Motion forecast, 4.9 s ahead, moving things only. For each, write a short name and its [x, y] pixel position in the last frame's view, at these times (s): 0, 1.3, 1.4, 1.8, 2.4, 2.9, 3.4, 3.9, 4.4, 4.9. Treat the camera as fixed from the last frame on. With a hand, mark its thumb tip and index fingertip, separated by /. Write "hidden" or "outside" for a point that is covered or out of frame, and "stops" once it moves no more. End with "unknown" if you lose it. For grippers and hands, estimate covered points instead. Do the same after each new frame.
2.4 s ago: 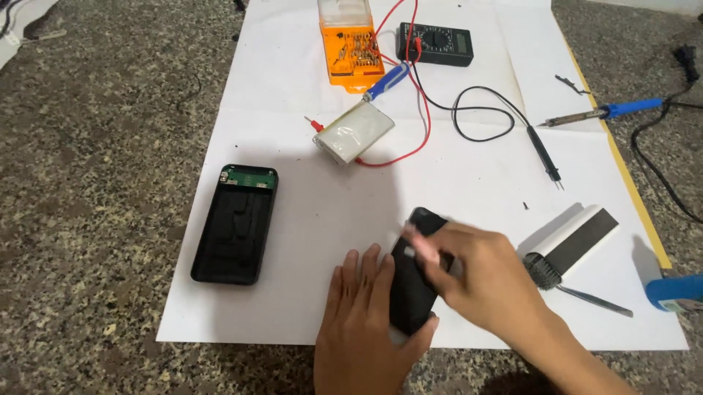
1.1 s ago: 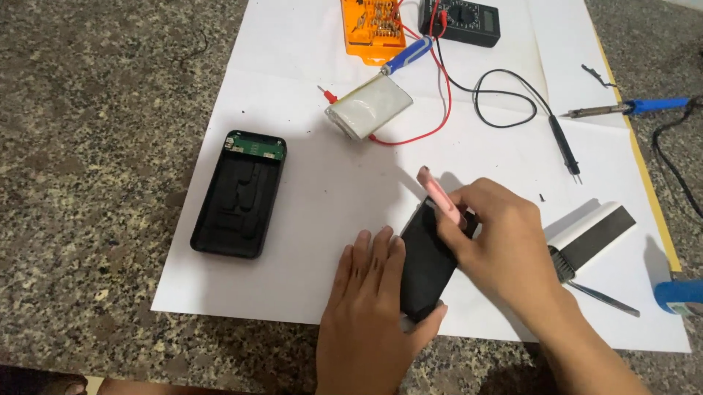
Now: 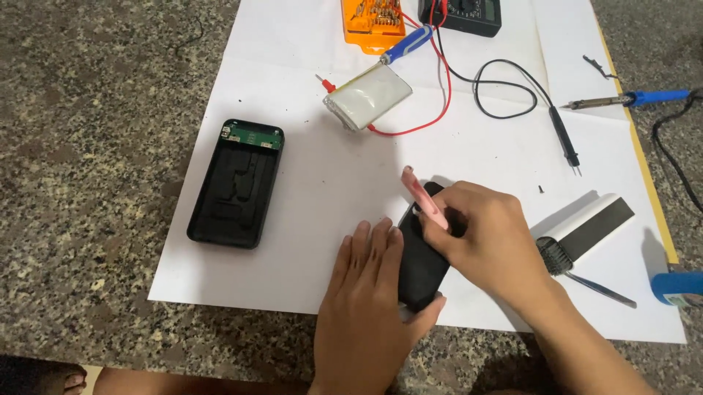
black plastic power bank cover: [421, 252] [393, 240] [393, 240] [391, 242] [387, 239] [386, 242] [390, 248] [383, 243] [389, 240] [389, 240]
pink craft knife: [425, 201] [445, 198] [439, 198] [428, 216] [436, 224] [446, 203] [454, 202] [452, 220] [449, 227] [451, 231]
left hand: [438, 300]/[396, 231] [414, 268]/[397, 204] [414, 268]/[398, 205] [416, 266]/[399, 199] [413, 269]/[404, 206] [413, 269]/[397, 214] [428, 262]/[410, 217] [412, 248]/[405, 243] [419, 262]/[417, 259] [423, 268]/[418, 270]
right hand: [433, 222]/[434, 226] [449, 212]/[445, 206] [444, 211]/[440, 207] [447, 237]/[441, 236] [458, 254]/[453, 258] [457, 233]/[456, 236] [443, 236]/[431, 236] [447, 260]/[435, 250] [451, 265]/[436, 265] [459, 272]/[438, 268]

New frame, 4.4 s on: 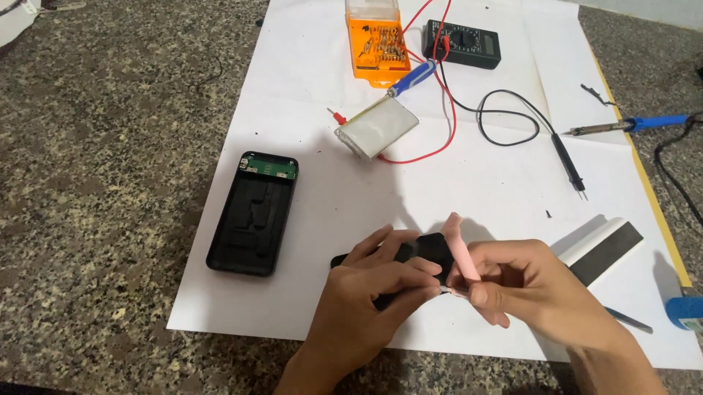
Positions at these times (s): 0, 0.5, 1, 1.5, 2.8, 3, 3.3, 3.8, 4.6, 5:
black plastic power bank cover: [400, 267] [400, 267] [400, 267] [400, 267] [422, 265] [420, 263] stops
pink craft knife: [461, 253] [464, 258] [459, 263] [461, 264] [523, 258] [520, 279] [518, 256] [518, 259] [533, 247] [526, 249]
left hand: [434, 289]/[432, 286] [438, 295]/[434, 297] [441, 298]/[438, 298] [445, 298]/[442, 299] [434, 294]/[421, 237] [431, 286]/[418, 238] [427, 283]/[422, 236] stops
right hand: [465, 291]/[450, 290] [475, 299]/[452, 294] [470, 298]/[454, 303] [469, 301]/[456, 301] [478, 255]/[477, 252] [476, 270]/[481, 272] [472, 252]/[474, 252] [474, 253]/[478, 261] [484, 245]/[481, 251] [485, 255]/[479, 260]

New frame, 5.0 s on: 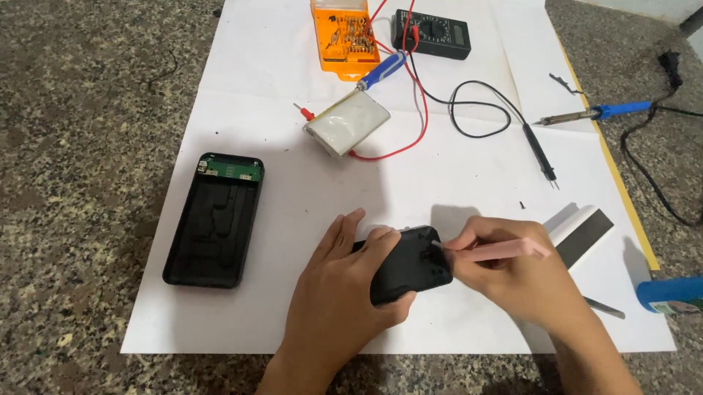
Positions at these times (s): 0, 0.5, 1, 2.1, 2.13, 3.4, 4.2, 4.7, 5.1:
pink craft knife: [499, 251] [494, 246] [471, 177] [465, 185] [465, 185] [508, 226] [494, 253] [493, 260] [517, 235]
right hand: [458, 259]/[453, 264] [439, 249]/[436, 254] [438, 188]/[449, 232] [428, 205]/[438, 234] [428, 206]/[439, 235] [442, 236]/[442, 233] [443, 238]/[433, 235] [444, 247]/[430, 240] [451, 240]/[451, 228]

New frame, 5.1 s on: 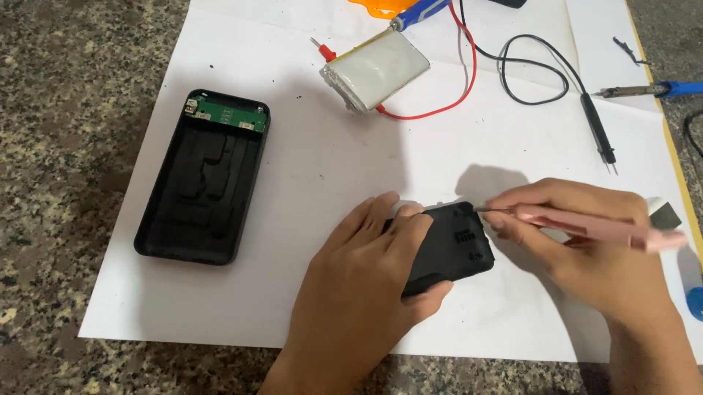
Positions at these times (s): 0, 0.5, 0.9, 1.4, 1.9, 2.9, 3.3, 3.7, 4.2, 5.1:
pink craft knife: [582, 225] [542, 275] [533, 287] [533, 283] [533, 286] [555, 298] [556, 300] [572, 270] [557, 302] [561, 292]
right hand: [493, 225]/[493, 209] [484, 231]/[487, 234] [497, 258]/[480, 240] [497, 253]/[479, 236] [501, 256]/[477, 237] [495, 269]/[476, 248] [497, 274]/[471, 252] [498, 249]/[506, 229] [490, 278]/[486, 267] [484, 262]/[482, 258]

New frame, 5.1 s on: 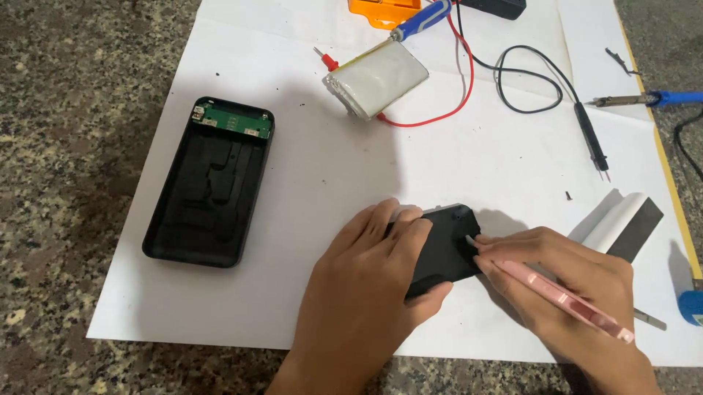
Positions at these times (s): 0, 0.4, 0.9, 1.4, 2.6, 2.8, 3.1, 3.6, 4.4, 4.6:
pink craft knife: [556, 295] [547, 295] [550, 284] [545, 290] [549, 274] [547, 276] [580, 246] [575, 237] [551, 258] [546, 264]
right hand: [481, 265]/[480, 262] [478, 262]/[478, 258] [484, 256]/[482, 254] [477, 255]/[482, 263] [480, 255]/[480, 252] [484, 257]/[479, 254] [496, 238]/[506, 243] [491, 229]/[493, 240] [483, 232]/[478, 240] [480, 238]/[472, 243]

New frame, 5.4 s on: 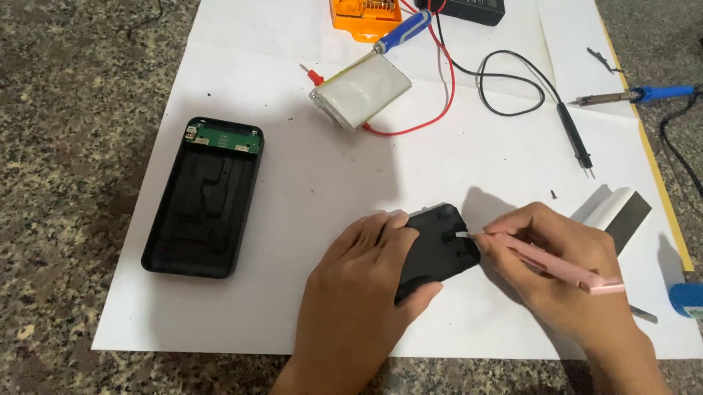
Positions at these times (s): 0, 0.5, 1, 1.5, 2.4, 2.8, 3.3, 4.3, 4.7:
pink craft knife: [550, 263] [546, 276] [516, 308] [530, 297] [560, 273] [546, 278] [531, 294] [558, 237] [556, 244]
right hand: [486, 241]/[493, 237] [488, 248]/[488, 237] [489, 276]/[466, 253] [469, 291]/[462, 259] [488, 257]/[485, 248] [474, 256]/[477, 255] [462, 294]/[461, 267] [489, 231]/[483, 234] [480, 223]/[485, 254]

